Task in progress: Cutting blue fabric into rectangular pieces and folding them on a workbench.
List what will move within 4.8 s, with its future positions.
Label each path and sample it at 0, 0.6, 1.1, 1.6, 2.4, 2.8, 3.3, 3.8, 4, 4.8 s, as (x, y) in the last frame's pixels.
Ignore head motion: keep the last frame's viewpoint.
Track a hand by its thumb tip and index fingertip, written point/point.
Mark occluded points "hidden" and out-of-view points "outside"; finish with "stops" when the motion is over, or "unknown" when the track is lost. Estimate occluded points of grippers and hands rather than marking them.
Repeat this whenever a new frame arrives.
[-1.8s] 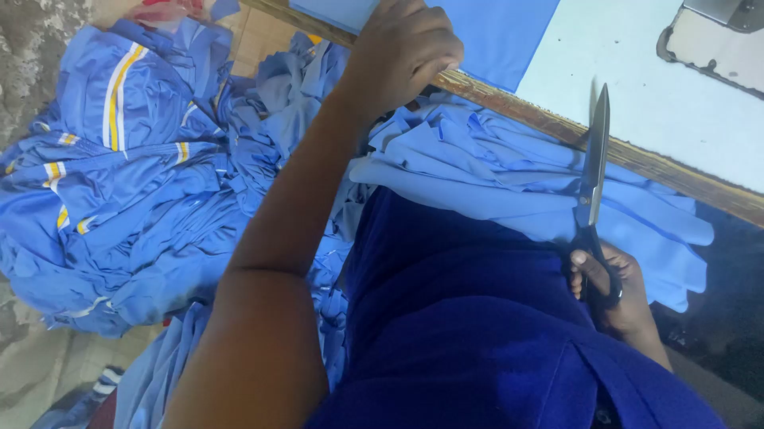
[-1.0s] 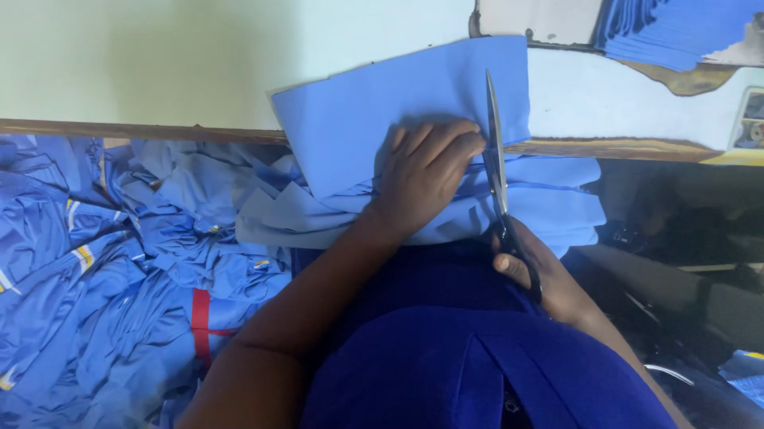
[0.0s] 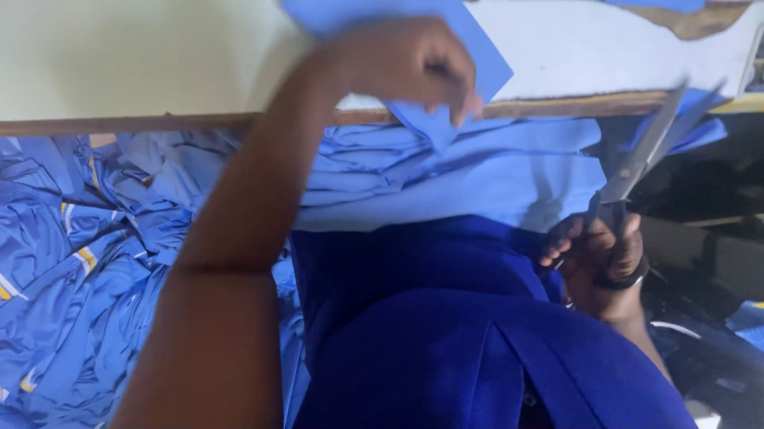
black-handled scissors: (625, 185) (563, 172) (553, 157) (528, 139) (505, 127) (557, 166) (564, 184) (587, 178) (616, 154) (634, 58)
light blue fabric piece: (424, 54) (433, 57) (428, 24) (417, 41) (425, 73) (445, 99) (513, 156) (529, 141) outside hidden
left hand: (471, 108)/(461, 119) (471, 75)/outside (466, 47)/outside (448, 34)/outside (471, 89)/(419, 19) (489, 113)/(449, 29) (517, 83)/(510, 95) (552, 104)/(539, 110) outside (428, 86)/(432, 69)
right hand: (638, 222)/(574, 237) (549, 228)/(573, 209) (547, 219)/(590, 229) (526, 197)/(569, 209) (502, 195)/(530, 194) (527, 225)/(546, 245) (519, 246)/(571, 218) (547, 216)/(595, 243) (570, 206)/(613, 234) (595, 128)/(586, 122)

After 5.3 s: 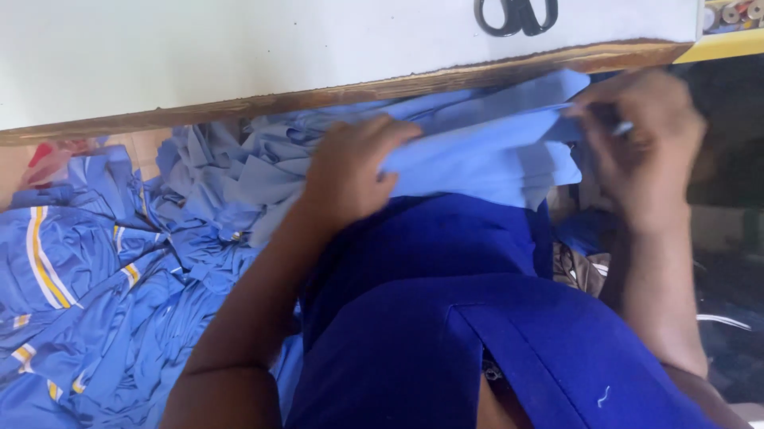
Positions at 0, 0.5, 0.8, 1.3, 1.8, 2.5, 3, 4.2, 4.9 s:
light blue fabric piece: (472, 155) (414, 179) (410, 178) (431, 179) (415, 41) (374, 45) (370, 56) outside outside
left hand: (387, 168)/(412, 126) (305, 220)/(298, 189) (431, 159)/(441, 132) (325, 193)/(321, 163) (152, 42)/(149, 46) (384, 74)/(398, 65) outside (165, 84)/(191, 73) (248, 20)/outside
right hand: (573, 103)/(581, 111) (539, 190)/(533, 193) (529, 169)/(536, 155) (632, 122)/(635, 127) outside (393, 100)/(417, 56) (420, 92)/(428, 76) outside outside

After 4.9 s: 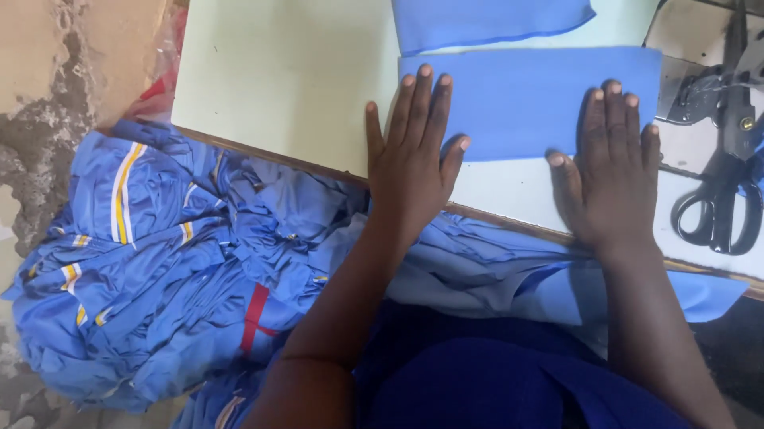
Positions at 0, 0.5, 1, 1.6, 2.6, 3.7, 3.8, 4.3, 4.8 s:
black-handled scissors: (734, 149) (734, 149) (710, 172) (670, 290) (587, 253) (616, 309) (617, 316) (617, 319) (609, 289)
light blue fabric piece: (525, 102) (532, 94) (524, 142) (526, 196) (523, 183) (545, 182) (548, 185) (546, 186) (553, 191)
left hand: (465, 136)/(447, 81) (472, 126)/(452, 78) (566, 152)/(571, 104) (574, 206)/(573, 162) (581, 200)/(577, 154) (584, 178)/(554, 114) (585, 178)/(555, 112) (584, 178)/(554, 117) (573, 183)/(563, 124)
right hand: (555, 155)/(596, 94) (646, 183)/(681, 143) (682, 250)/(709, 257) (649, 336)/(636, 359) (570, 304)/(578, 322) (588, 373)/(625, 352) (586, 376)/(620, 343) (597, 364)/(633, 394) (583, 336)/(608, 354)

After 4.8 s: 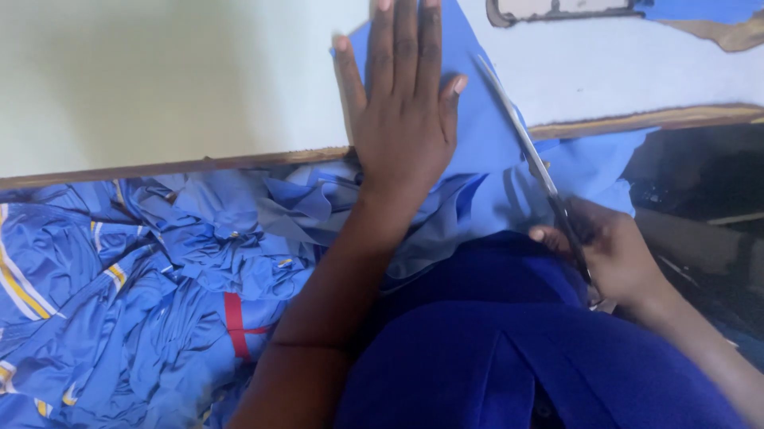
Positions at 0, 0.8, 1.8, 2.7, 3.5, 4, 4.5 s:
black-handled scissors: (546, 179) (527, 168) (593, 210) (634, 159) (673, 74) stops
light blue fabric piece: (451, 95) (459, 117) (528, 196) outside hidden hidden hidden
light blue fabric piece: hidden hidden hidden hidden (549, 212) (530, 256) (492, 191)
left hand: (468, 77)/(434, 4) (482, 114)/(453, 46) (569, 147)/(564, 142) outside (500, 222)/(501, 180) (445, 318)/(499, 244) (484, 222)/(518, 193)
right hand: (534, 235)/(562, 243) (525, 228)/(549, 239) (556, 277)/(603, 243) (598, 197)/(613, 215) (613, 177)/(620, 164) (597, 216)/(599, 204) (586, 203)/(608, 168)

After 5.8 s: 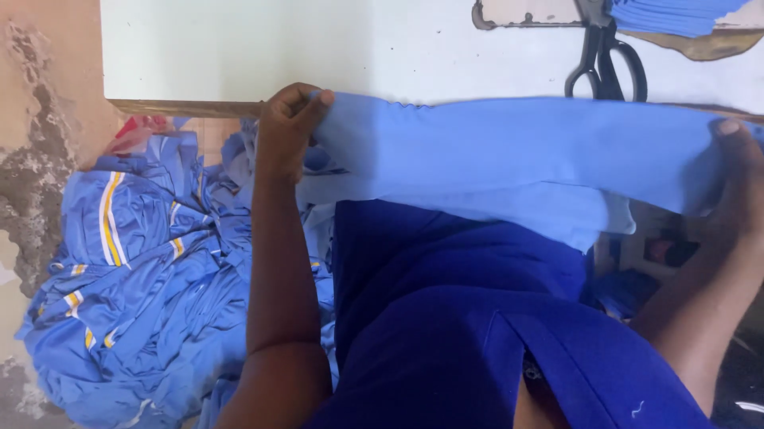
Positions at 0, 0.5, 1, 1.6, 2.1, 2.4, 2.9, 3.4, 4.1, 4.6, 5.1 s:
black-handled scissors: (602, 50) (602, 50) (602, 50) (602, 50) (602, 50) (602, 50) (602, 50) (602, 50) (602, 50) (579, 36) (590, 51)
light blue fabric piece: (507, 145) (507, 155) (513, 158) (602, 150) (567, 154) (464, 74) (398, 12) outside outside (403, 26) (418, 69)
left hand: (334, 92)/(331, 99) (490, 175)/(491, 157) (496, 175)/(514, 162) (498, 184)/(479, 162) (408, 200)/(386, 185) (320, 28)/(305, 20) (320, 105)/(338, 94) (368, 49)/outside (360, 24)/outside unknown

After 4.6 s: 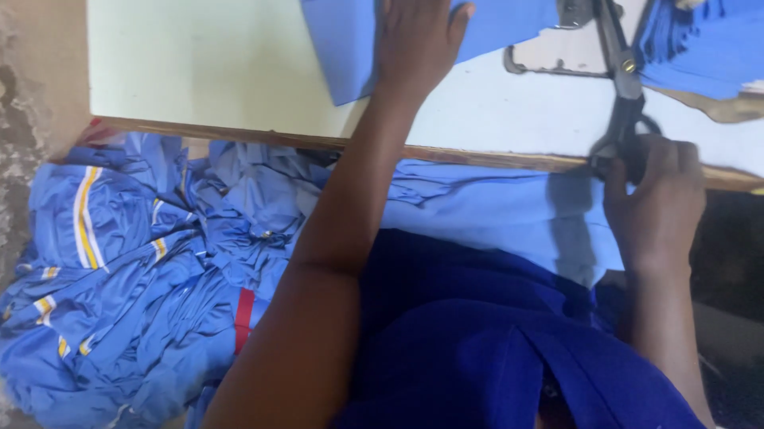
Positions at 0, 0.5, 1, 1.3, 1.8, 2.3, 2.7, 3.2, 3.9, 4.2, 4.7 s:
black-handled scissors: (625, 93) (637, 111) (547, 232) (530, 195) (525, 162) (636, 263) (580, 228) (570, 213) (560, 192) (553, 196) (538, 171)
light blue fabric piece: (445, 66) (456, 112) (454, 112) (451, 106) (450, 108) (481, 104) (472, 107) (475, 107) (473, 107) (475, 116) (480, 129)
right hand: (625, 163)/(637, 140) (624, 170)/(625, 156) (567, 292)/(543, 288) (524, 251)/(541, 264) (514, 214)/(533, 234) (631, 310)/(602, 313) (566, 286)/(601, 279) (569, 276)/(575, 271) (551, 246)/(568, 249) (544, 243)/(566, 260) (525, 223)/(556, 236)

